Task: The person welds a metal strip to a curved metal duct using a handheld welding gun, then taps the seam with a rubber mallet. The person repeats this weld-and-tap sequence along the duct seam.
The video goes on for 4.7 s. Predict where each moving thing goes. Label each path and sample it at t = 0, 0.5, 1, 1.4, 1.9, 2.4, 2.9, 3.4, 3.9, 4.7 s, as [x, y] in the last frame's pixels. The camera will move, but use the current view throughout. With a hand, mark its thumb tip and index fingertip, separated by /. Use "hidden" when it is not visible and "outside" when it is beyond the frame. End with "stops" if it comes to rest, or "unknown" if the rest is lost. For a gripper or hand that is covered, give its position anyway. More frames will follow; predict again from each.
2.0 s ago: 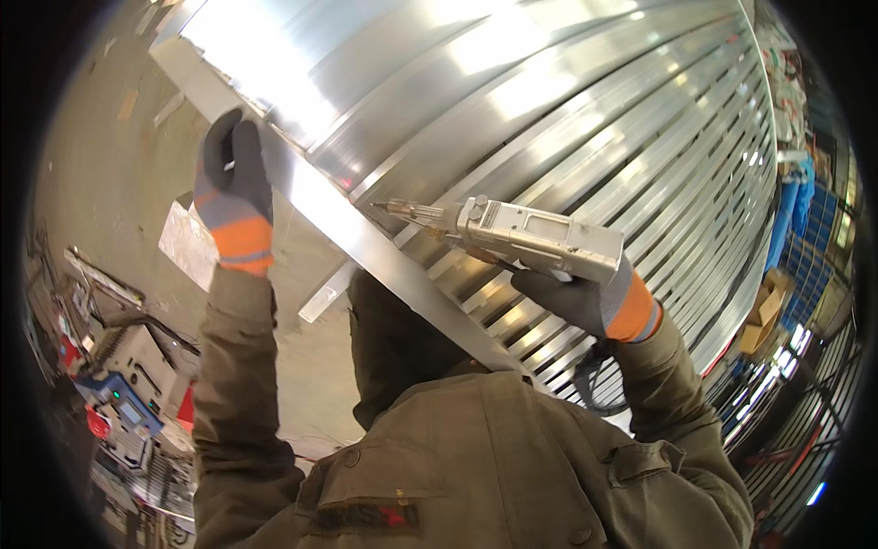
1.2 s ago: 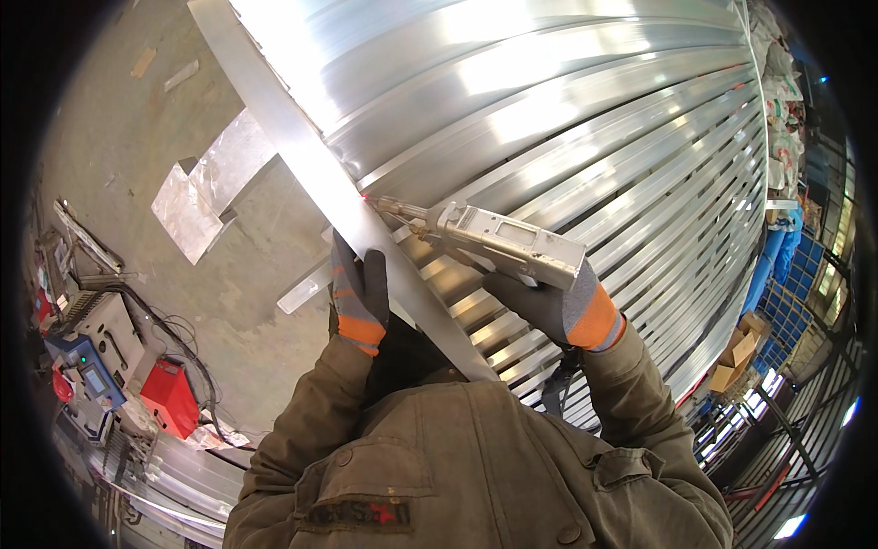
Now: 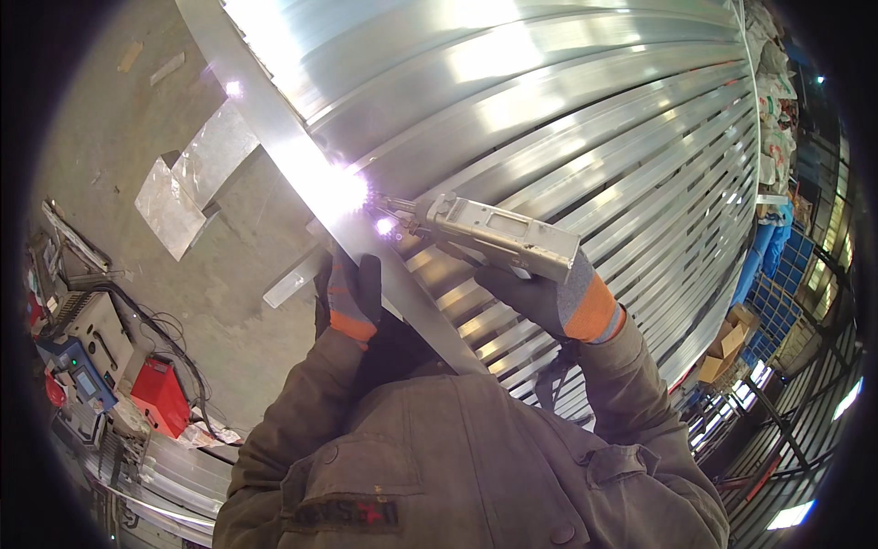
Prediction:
silver handheld laser welding gun: [494, 235] [495, 237] [495, 239] [495, 240] [488, 240] [535, 253] [532, 299] [512, 290] [483, 289] [482, 290]
left hand: [371, 255]/[358, 231] [370, 255]/[360, 232] [368, 255]/[358, 229] [368, 254]/[356, 224] [366, 253]/[358, 228] [317, 231]/[304, 204] [416, 187]/[388, 173] [422, 201]/[391, 190] [417, 202]/[393, 183] [415, 201]/[389, 189]
right hand: [483, 278]/[472, 236] [485, 280]/[474, 239] [487, 285]/[479, 241] [488, 286]/[478, 242] [489, 280]/[471, 239] [524, 298]/[516, 253] [525, 338]/[520, 313] [514, 335]/[509, 298] [500, 335]/[497, 296] [493, 338]/[484, 302]

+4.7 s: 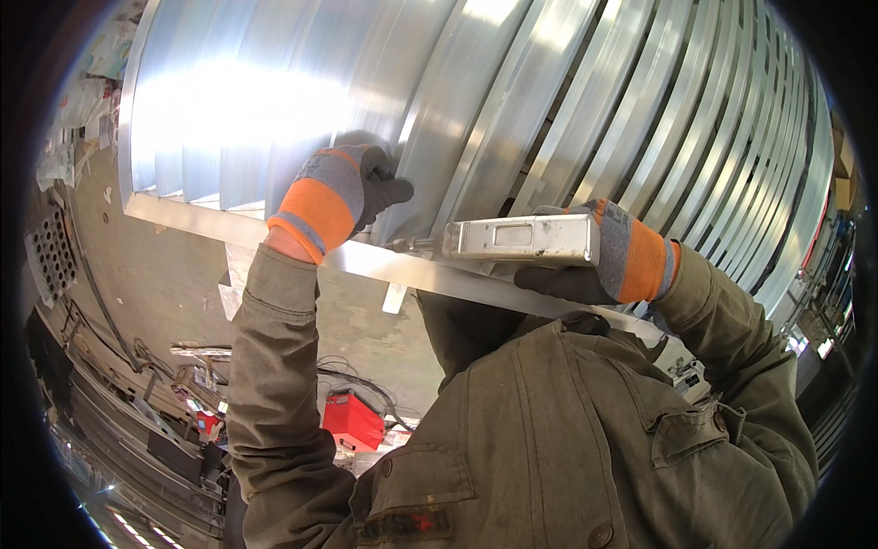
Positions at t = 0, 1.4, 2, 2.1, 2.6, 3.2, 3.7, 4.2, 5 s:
silver handheld laser welding gun: [512, 239] [522, 235] [518, 239] [516, 240] [501, 243] [611, 241] [616, 248] [623, 257] [613, 267]
left hand: [403, 189]/[378, 193] [414, 170]/[389, 165] [475, 167]/[447, 177] [471, 162]/[448, 178] [469, 161]/[447, 179] [470, 169]/[439, 178] [469, 171]/[440, 175] [466, 166]/[440, 176] [476, 163]/[447, 171]
right hand: [547, 286]/[522, 250] [545, 281]/[522, 242] [540, 284]/[520, 246] [534, 284]/[513, 245] [535, 286]/[517, 243] [611, 288]/[593, 248] [614, 288]/[594, 254] [620, 297]/[605, 260] [611, 301]/[596, 267]

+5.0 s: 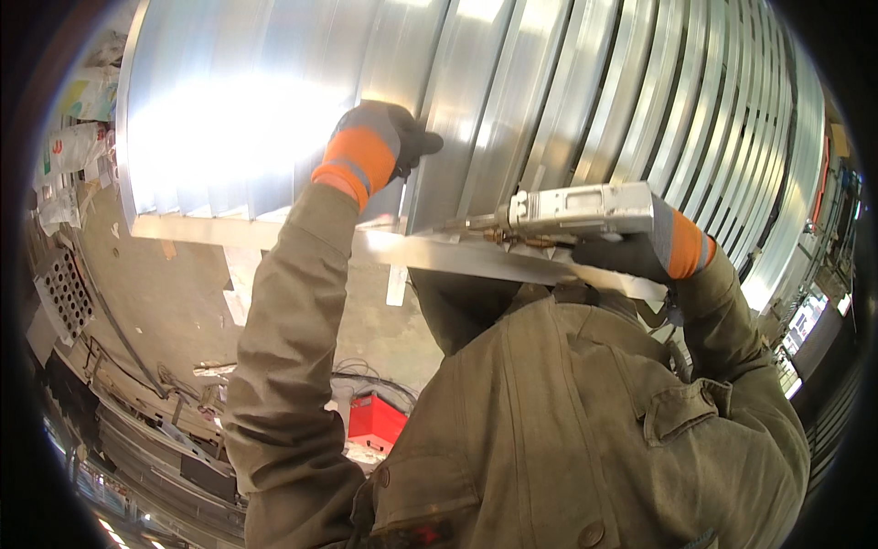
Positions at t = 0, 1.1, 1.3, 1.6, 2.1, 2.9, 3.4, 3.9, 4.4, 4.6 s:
silver handheld laser welding gun: [572, 211] [640, 172] [662, 126] [687, 74] [608, 42] stops
left hand: [435, 140]/[410, 153] [432, 167]/[395, 176] [432, 161]/[400, 173] [429, 163]/[397, 177] [438, 164]/[405, 177] [432, 169]/[396, 176] [438, 163]/[397, 175] [435, 160]/[392, 168] [423, 150]/[394, 161] [419, 152]/[391, 159]
right hand: [581, 250]/[558, 217] [632, 221]/[623, 182] [656, 168]/[651, 136] [672, 128]/[693, 88] [616, 80]/[631, 52] [442, 131]/[418, 125] [436, 133]/[411, 119] [432, 143]/[406, 117] [471, 197]/[464, 168] [465, 198]/[456, 169]

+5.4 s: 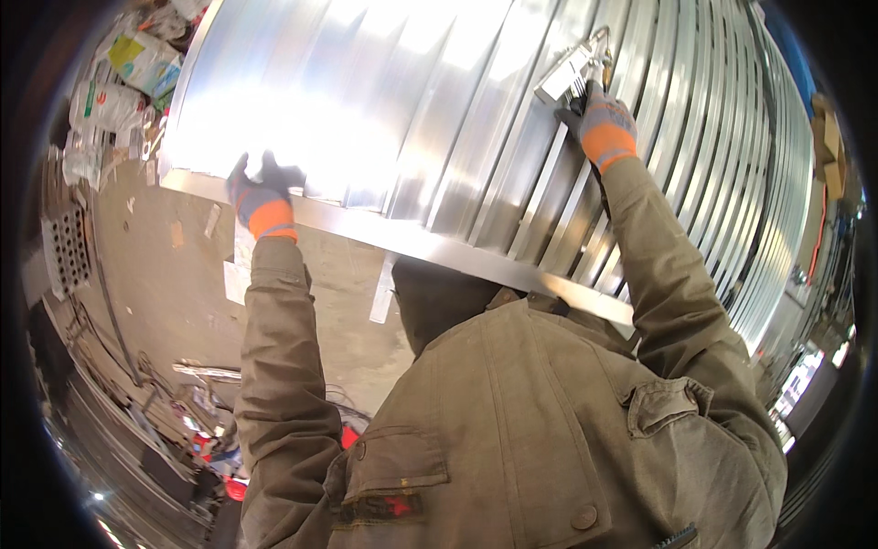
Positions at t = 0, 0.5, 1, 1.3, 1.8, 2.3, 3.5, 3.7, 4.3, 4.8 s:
silver handheld laser welding gun: [567, 75] [511, 143] [433, 164] [425, 169] [427, 171] [427, 172] [439, 174] [433, 174] [427, 173] [417, 169]
left hand: [267, 153]/[248, 160] [253, 199]/[276, 198] [264, 196]/[271, 210] [280, 204]/[274, 219] [285, 219]/[275, 224] [279, 211]/[272, 217] [291, 218]/[278, 218] [285, 218]/[274, 220] stops
right hand: [563, 112]/[589, 100] [524, 184]/[507, 150] [452, 195]/[435, 173] [445, 200]/[429, 182] [447, 202]/[433, 184] [446, 202]/[431, 186] [464, 203]/[447, 185] [455, 202]/[436, 184] [448, 201]/[438, 184] [439, 201]/[433, 180]

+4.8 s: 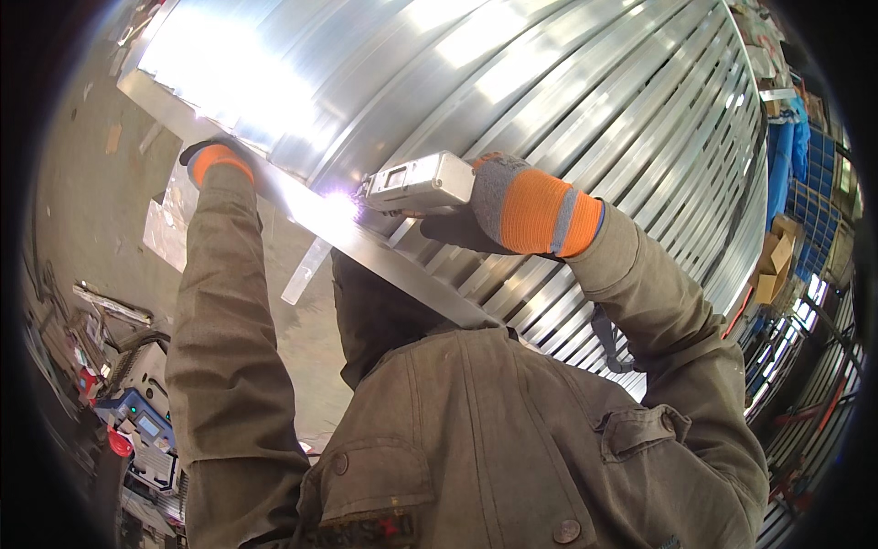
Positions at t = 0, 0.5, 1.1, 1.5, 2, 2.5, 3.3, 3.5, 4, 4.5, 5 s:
silver handheld laser welding gun: [416, 185] [431, 183] [426, 187] [425, 187] [424, 184] [417, 180] [444, 186] [478, 215] [487, 244] [432, 196] [420, 192]
left hand: [223, 167]/[217, 164] [220, 163]/[214, 161] [219, 165]/[212, 165] [219, 165]/[214, 164] [219, 167]/[212, 164] [222, 167]/[216, 164] [211, 173]/[206, 170] [210, 171]/[205, 167] [177, 138]/[175, 142] [229, 181]/[217, 176] [227, 182]/[215, 177]
right hand: [427, 229]/[422, 199] [437, 219]/[425, 198] [437, 225]/[424, 203] [435, 227]/[419, 205] [431, 227]/[423, 202] [429, 225]/[428, 197] [447, 221]/[437, 191] [482, 261]/[469, 227] [490, 280]/[484, 249] [430, 237]/[435, 213] [429, 233]/[430, 209]

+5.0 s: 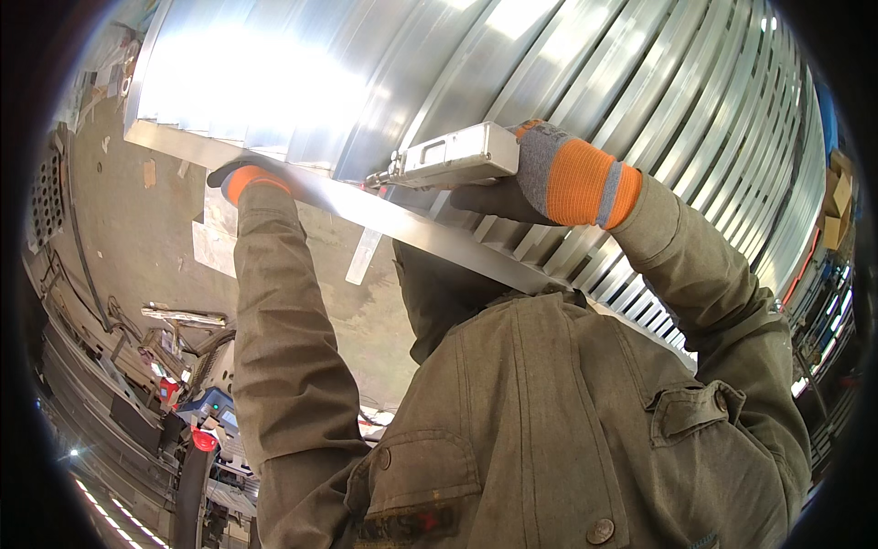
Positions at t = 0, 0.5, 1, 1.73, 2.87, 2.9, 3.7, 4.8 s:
silver handheld laser welding gun: [450, 158] [449, 156] [444, 150] [494, 149] [502, 189] stops
left hand: [263, 186]/[251, 184] [265, 184]/[255, 186] [261, 188]/[251, 179] [250, 196]/[236, 190] [402, 153]/[386, 134] [402, 153]/[384, 136] [410, 104]/[389, 106] [208, 172]/[235, 166]
right hand: [466, 200]/[466, 174] [463, 198]/[467, 172] [456, 195]/[450, 167] [502, 200]/[480, 161] [516, 230]/[506, 200] [515, 231]/[507, 201] [513, 233]/[509, 208] [514, 226]/[512, 211]

